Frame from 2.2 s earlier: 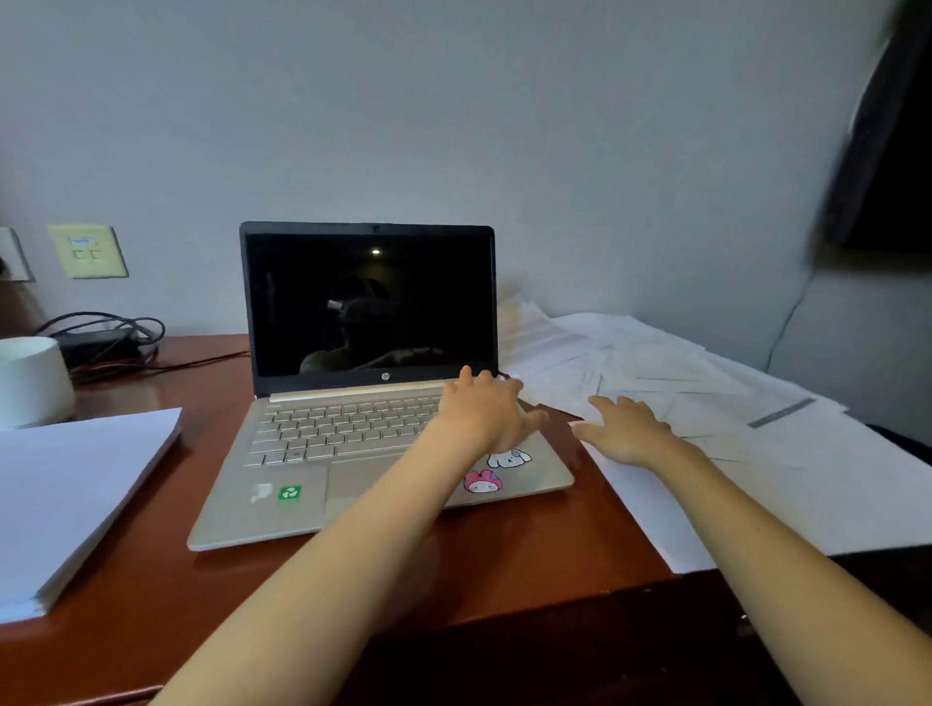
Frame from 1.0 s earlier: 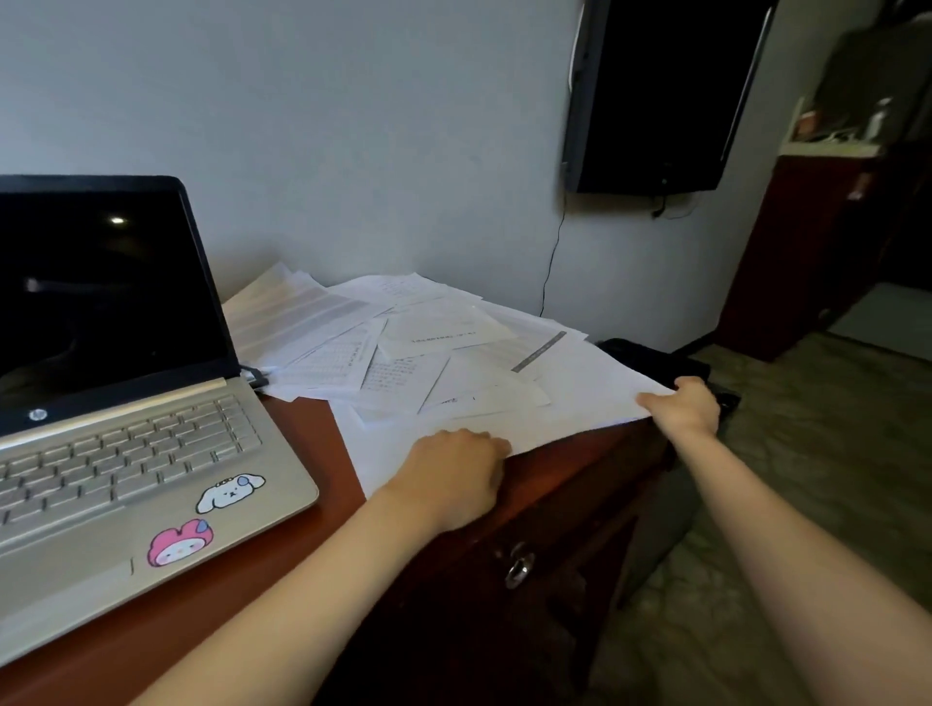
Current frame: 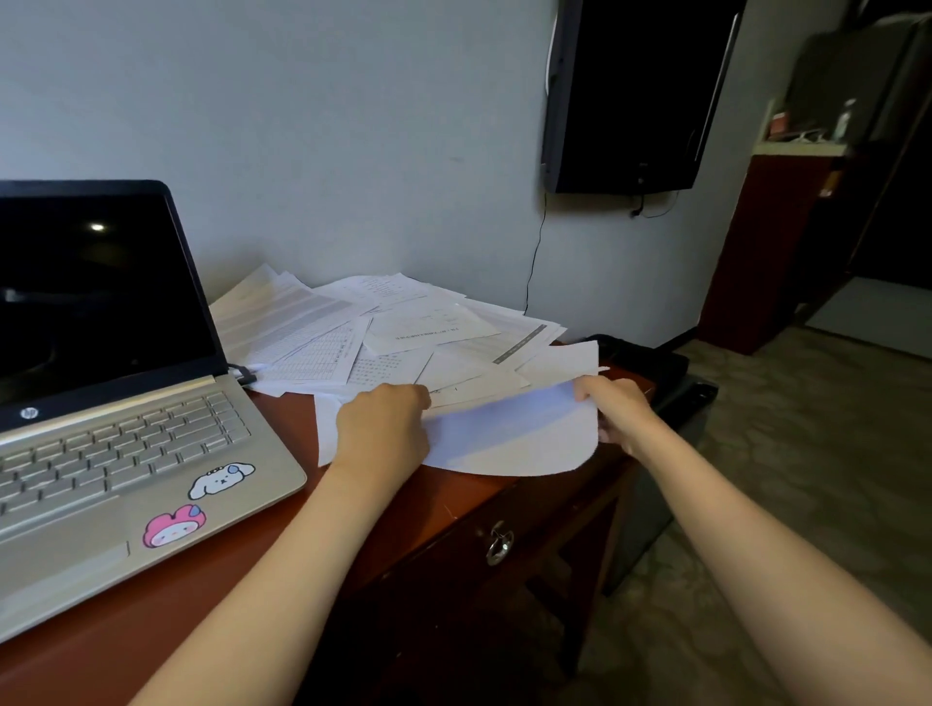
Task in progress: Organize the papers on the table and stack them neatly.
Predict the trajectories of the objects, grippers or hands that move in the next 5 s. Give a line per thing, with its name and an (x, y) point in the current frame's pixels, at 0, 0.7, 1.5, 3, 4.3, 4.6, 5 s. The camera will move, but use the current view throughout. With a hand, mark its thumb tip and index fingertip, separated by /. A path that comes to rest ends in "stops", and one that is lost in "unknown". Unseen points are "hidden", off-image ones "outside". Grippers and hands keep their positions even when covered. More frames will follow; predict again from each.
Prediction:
printed sheets with dark header stripe: (502, 412) (496, 405) (483, 400) (493, 404) (514, 407) (514, 412) (510, 442)
left hand: (406, 409)/(423, 382) (490, 418)/(489, 421) (470, 439)/(481, 426) (449, 417)/(461, 402) (446, 426)/(475, 426) (455, 445)/(480, 439) (426, 427)/(451, 424)
right hand: (579, 402)/(573, 404) (522, 398)/(510, 394) (515, 382)/(508, 414) (550, 378)/(546, 370) (614, 391)/(633, 381) (602, 398)/(611, 392) (594, 431)/(600, 436)

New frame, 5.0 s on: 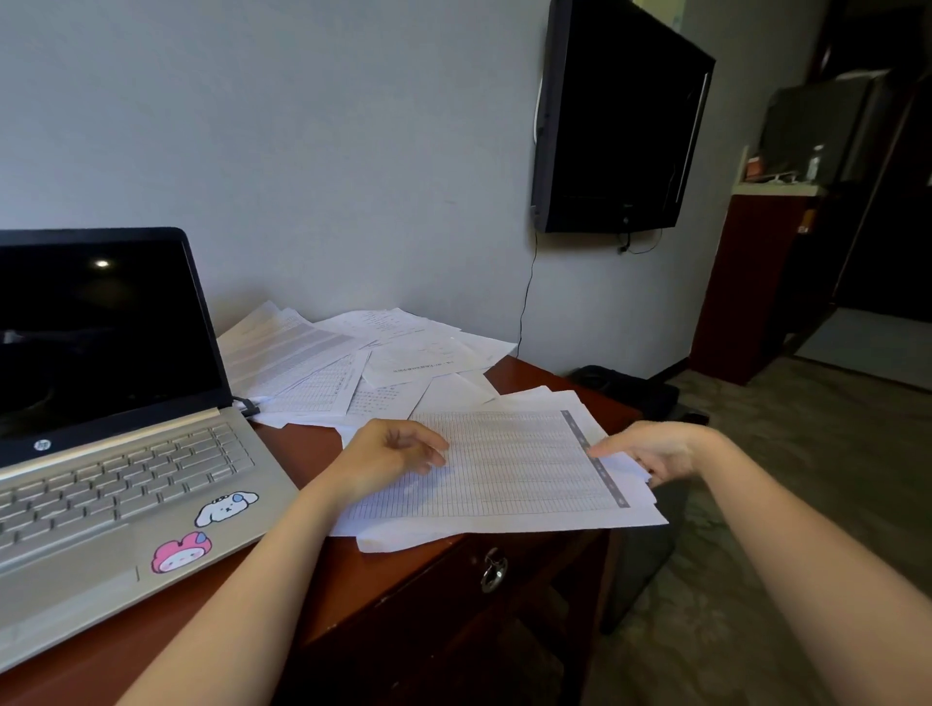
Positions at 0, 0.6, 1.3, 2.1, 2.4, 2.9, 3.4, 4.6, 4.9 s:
printed sheets with dark header stripe: (502, 470) (548, 458) (565, 386) (461, 338) (452, 352) (445, 346) (318, 338) hidden hidden
left hand: (423, 456)/(446, 453) (408, 433)/(428, 428) (459, 395)/(428, 321) (348, 293)/(342, 280) (354, 341)/(348, 328) (355, 360)/(347, 356) (219, 340)/(209, 334) unknown
right hand: (583, 459)/(590, 465) (650, 441)/(655, 445) (658, 402)/(663, 397) (578, 311)/(574, 300) (554, 353)/(551, 339) (538, 366)/(535, 358) (443, 346)/(448, 339) outside outside

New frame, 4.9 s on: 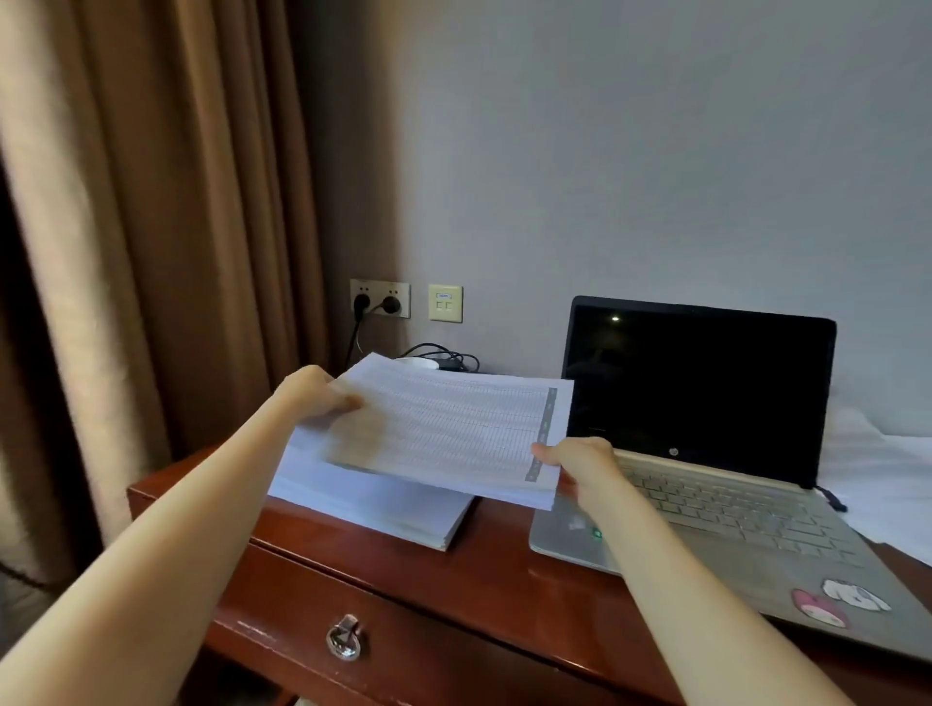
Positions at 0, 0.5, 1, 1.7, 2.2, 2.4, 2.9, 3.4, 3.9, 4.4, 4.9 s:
printed sheets with dark header stripe: (444, 426) (362, 454) (367, 460) (375, 457) (375, 457) (375, 457) (375, 457) hidden hidden hidden hidden
sheets with gray banded tables: (862, 454) (862, 454) (862, 454) (862, 454) (862, 454) (862, 454) (862, 454) (862, 454) (901, 454) outside outside
left hand: (367, 394)/(337, 400) (302, 419)/(292, 398) (298, 434)/(295, 417) (397, 395)/(393, 372) (585, 416)/(584, 385) (658, 433)/(654, 400) (890, 516)/(873, 489) outside (877, 513)/(849, 489) (891, 505)/(884, 490) (928, 508)/outside
right hand: (528, 450)/(539, 447) (447, 472)/(462, 465) (453, 472)/(494, 458) (509, 446)/(515, 438) (643, 455)/(653, 424) (736, 480)/(746, 452) outside outside outside outside outside

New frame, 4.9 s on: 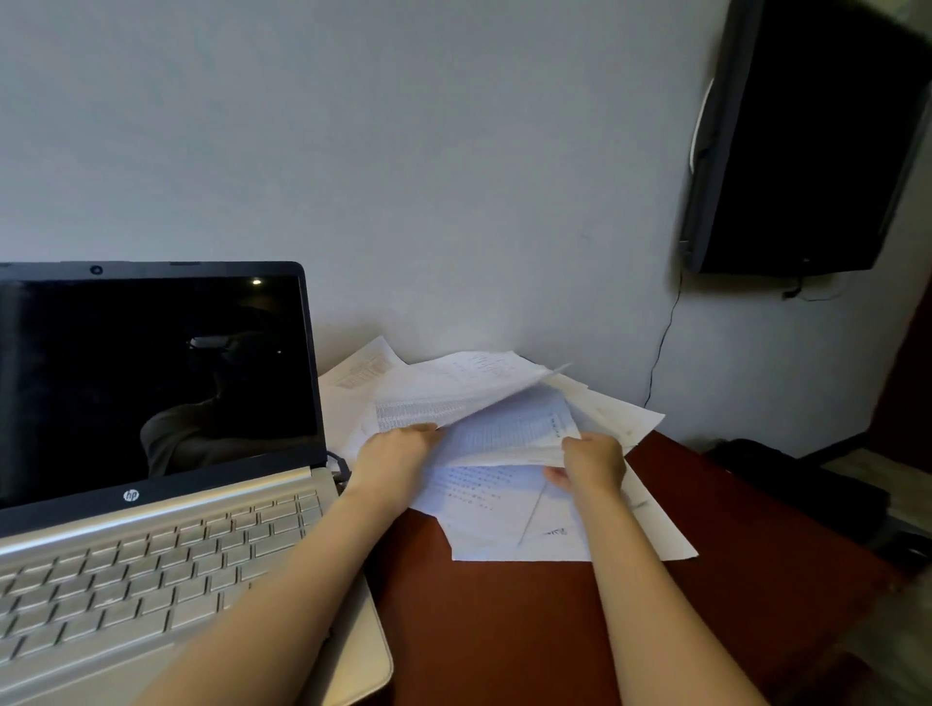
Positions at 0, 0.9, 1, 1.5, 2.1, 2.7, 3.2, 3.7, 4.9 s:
sheets with gray banded tables: (463, 405) (514, 417) (517, 402) (518, 348) (516, 386) (430, 402) (424, 392) (427, 401) (490, 444)
left hand: (410, 444)/(444, 414) (410, 445)/(390, 423) (417, 433)/(369, 415) (410, 402)/(400, 381) (391, 388)/(394, 377) (391, 454)/(401, 417) (419, 429)/(415, 408) (427, 439)/(424, 419) (482, 494)/(490, 470)
right hand: (567, 448)/(557, 448) (641, 473)/(638, 456) (644, 475)/(645, 457) (637, 423)/(645, 412) (647, 401)/(639, 403) (616, 425)/(598, 427) (550, 437)/(544, 440) (591, 452)/(609, 441) (544, 460)/(540, 448)

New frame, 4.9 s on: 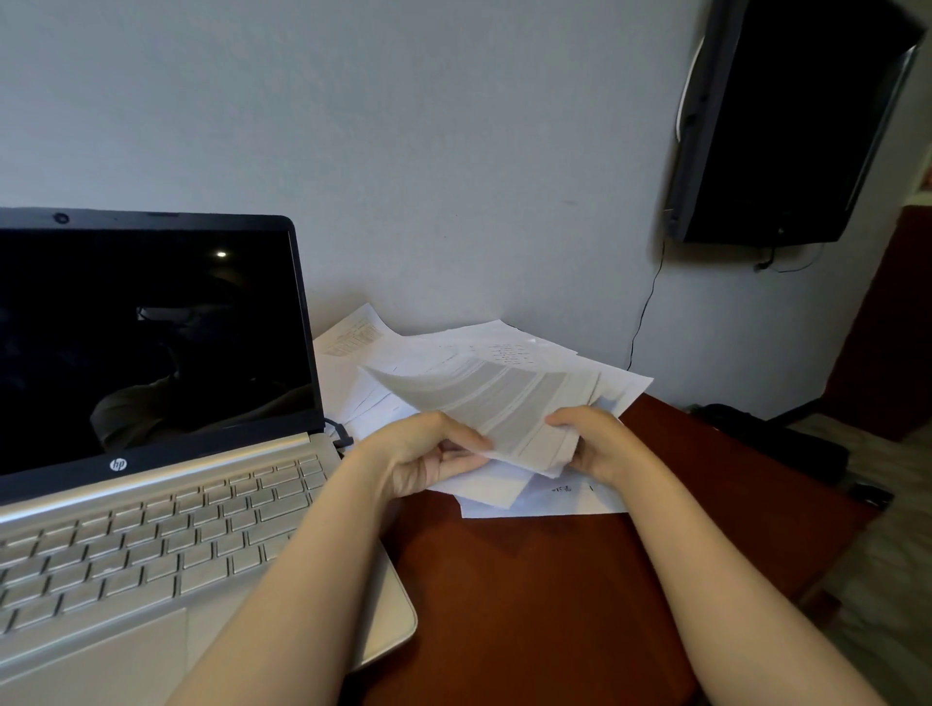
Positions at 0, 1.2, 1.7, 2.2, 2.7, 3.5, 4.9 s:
sheets with gray banded tables: (488, 408) (534, 407) (519, 410) (439, 338) (421, 345) (417, 357) (475, 404)
handwritten sheet: (488, 485) (488, 485) (488, 485) (488, 485) (488, 485) (471, 426) (561, 500)
left hand: (488, 452)/(495, 429) (454, 423)/(456, 419) (430, 401)/(438, 403) (410, 363)/(419, 353) (399, 366)/(402, 357) (401, 377)/(394, 369) (471, 433)/(454, 410)
right hand: (544, 421)/(541, 409) (583, 356)/(580, 366) (620, 388)/(626, 371) (626, 356)/(593, 356) (575, 384)/(581, 381) (524, 387)/(564, 375) (624, 472)/(628, 460)

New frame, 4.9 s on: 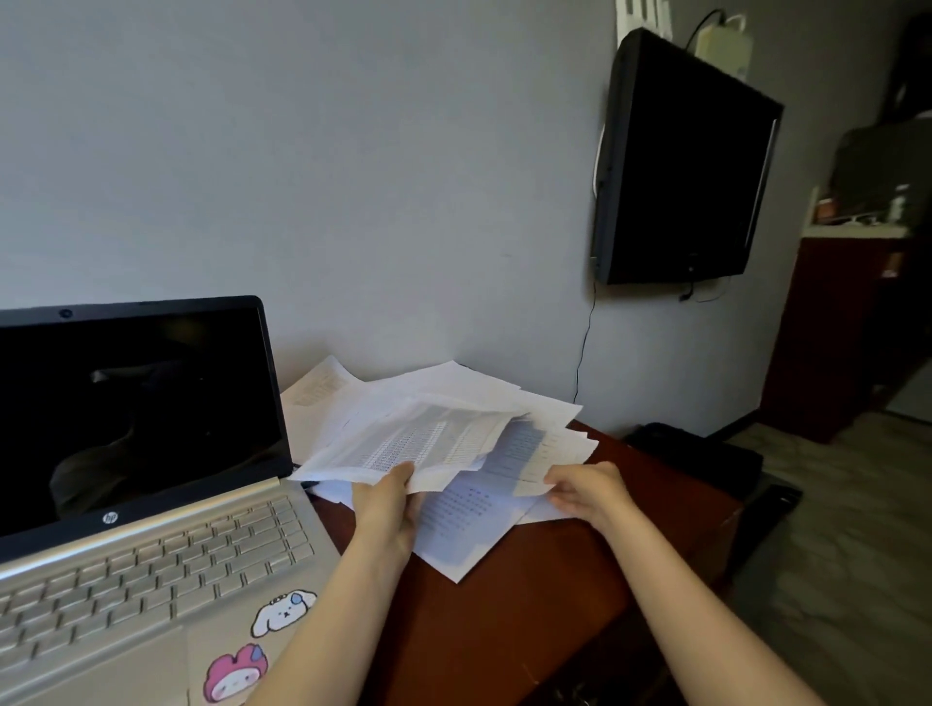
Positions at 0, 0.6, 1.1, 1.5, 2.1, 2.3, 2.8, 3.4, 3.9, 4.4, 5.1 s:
sheets with gray banded tables: (419, 441) (477, 462) (458, 453) (451, 470) (471, 471) (473, 471) (501, 493) (501, 431) (521, 428) (510, 420) (502, 435)
handwritten sheet: (473, 509) (448, 575) stops
left hand: (416, 465)/(402, 447) (456, 490)/(471, 489) (444, 475)/(448, 462) (496, 496)/(509, 501) (501, 501)/(514, 509) (457, 498)/(465, 498) (423, 499)/(424, 493) (394, 440)/(384, 420) (404, 400)/(380, 389) (403, 392)/(391, 380) (401, 415)/(396, 402)
right hand: (544, 488)/(548, 477) (481, 531)/(473, 511) (575, 517)/(577, 483) (521, 516)/(504, 510) (520, 516)/(550, 496) (536, 510)/(575, 500) (562, 513)/(579, 488) (625, 478)/(627, 457) (640, 416)/(644, 401) (629, 394)/(625, 387) (605, 419)/(603, 403)

